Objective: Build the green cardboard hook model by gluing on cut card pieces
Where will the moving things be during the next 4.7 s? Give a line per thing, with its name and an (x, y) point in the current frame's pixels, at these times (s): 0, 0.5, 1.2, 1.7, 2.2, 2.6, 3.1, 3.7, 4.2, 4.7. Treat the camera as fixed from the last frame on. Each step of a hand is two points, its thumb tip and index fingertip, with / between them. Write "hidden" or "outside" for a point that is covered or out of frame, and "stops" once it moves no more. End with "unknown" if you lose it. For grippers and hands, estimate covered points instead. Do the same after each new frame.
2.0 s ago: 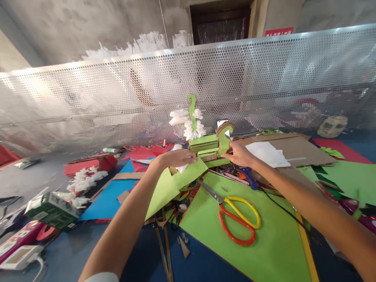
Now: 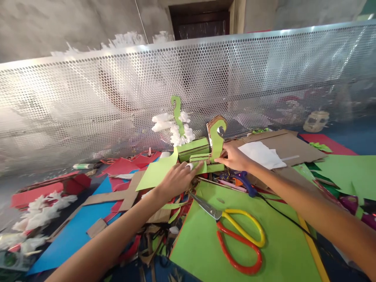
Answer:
light green paper sheet: (163, 172) (164, 166) stops
pink pen: (235, 186) (235, 186) (235, 186) (235, 186) (226, 185) (217, 175) (214, 163) (226, 156) (216, 155) (213, 157)
left hand: (187, 176)/(202, 161) (189, 168)/(204, 156) (197, 172)/(204, 158) (198, 168)/(202, 158) stops
right hand: (214, 159)/(208, 149) (217, 151)/(212, 145) (222, 151)/(222, 150) (239, 187)/(238, 191) (233, 185)/(236, 185) (225, 180)/(227, 181) (223, 173)/(215, 167) (219, 163)/(222, 165) (210, 159)/(210, 161) (208, 161)/(209, 161)

